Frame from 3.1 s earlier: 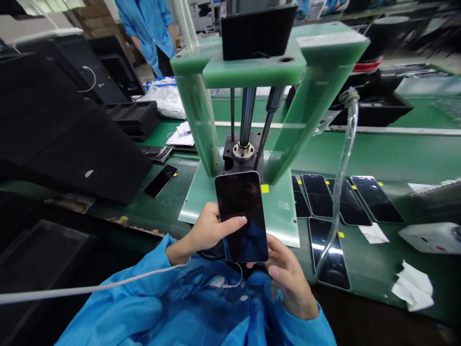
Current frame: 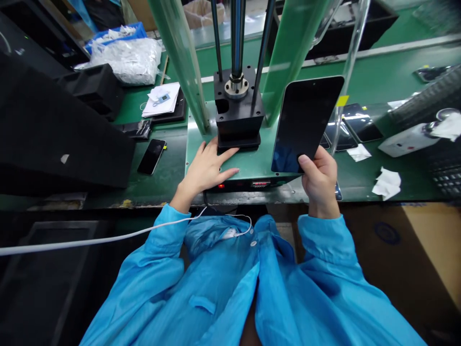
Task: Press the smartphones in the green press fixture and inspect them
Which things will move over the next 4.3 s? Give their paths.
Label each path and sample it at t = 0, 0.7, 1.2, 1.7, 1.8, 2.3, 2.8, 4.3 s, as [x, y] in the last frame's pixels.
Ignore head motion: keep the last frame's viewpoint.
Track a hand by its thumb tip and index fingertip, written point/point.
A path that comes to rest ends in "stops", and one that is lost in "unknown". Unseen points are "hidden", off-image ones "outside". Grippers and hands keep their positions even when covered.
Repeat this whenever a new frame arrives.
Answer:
black smartphone with yellow tab: [307, 125] [306, 125] [307, 125] [305, 126] [305, 126] [290, 135] [286, 136] [292, 137]
right hand: [300, 156]/[299, 151] [297, 156]/[296, 155] [299, 156]/[297, 156] [297, 156]/[296, 156] [297, 156]/[296, 157] [295, 155]/[290, 158] [294, 154]/[293, 161] [296, 156]/[290, 155]

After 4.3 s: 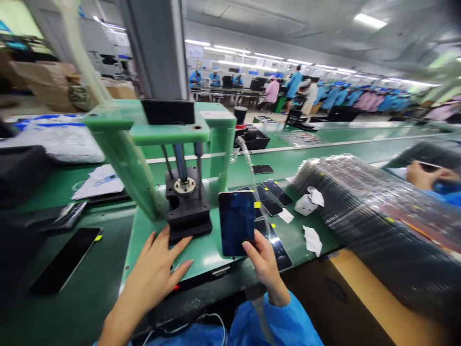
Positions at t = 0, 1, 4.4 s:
black smartphone with yellow tab: [237, 223] [248, 216] [190, 210]
left hand: [188, 261]/[189, 238] [192, 263]/[191, 237] [121, 328]/[99, 293]
right hand: [244, 243]/[239, 240] [243, 247]/[243, 238] [189, 218]/[196, 205]

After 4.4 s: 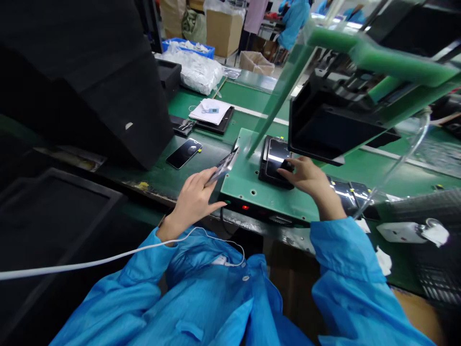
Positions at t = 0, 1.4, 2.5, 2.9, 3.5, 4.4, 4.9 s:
black smartphone with yellow tab: [222, 167] hidden outside [417, 232] [371, 234] hidden hidden

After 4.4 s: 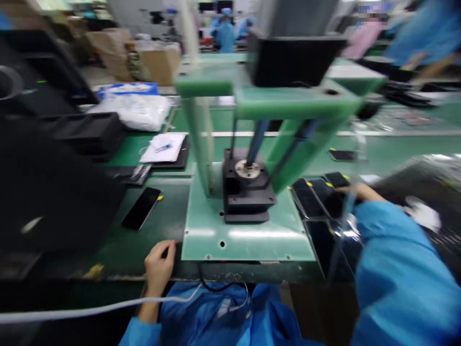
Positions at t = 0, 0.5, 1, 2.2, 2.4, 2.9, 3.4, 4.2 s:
black smartphone with yellow tab: [142, 208] [150, 201] [125, 223] [302, 227] [295, 224] [292, 226] [294, 222] [295, 219]
left hand: [175, 243]/[178, 245] [155, 209]/[143, 198] [120, 211]/[147, 208] [241, 254]/[243, 222] [241, 254]/[242, 221] [243, 255]/[243, 221] stops

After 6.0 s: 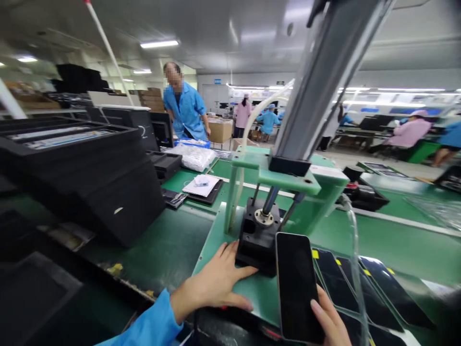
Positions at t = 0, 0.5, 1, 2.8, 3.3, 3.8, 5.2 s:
black smartphone with yellow tab: [298, 286] hidden hidden [293, 277] [294, 281] [299, 286] hidden
left hand: [254, 317]/[259, 269] [255, 312]/[258, 268] [254, 306]/[257, 269] unknown

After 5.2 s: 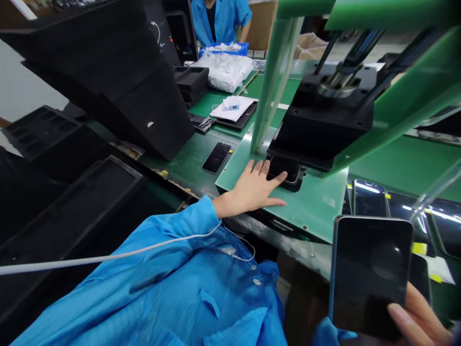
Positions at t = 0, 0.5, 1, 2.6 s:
black smartphone with yellow tab: [284, 169] [267, 163] [188, 166] hidden
black smartphone with yellow tab: hidden [333, 243] [287, 154] hidden
left hand: [284, 203]/[284, 172] [260, 178]/[268, 173] [185, 192]/[191, 191] unknown

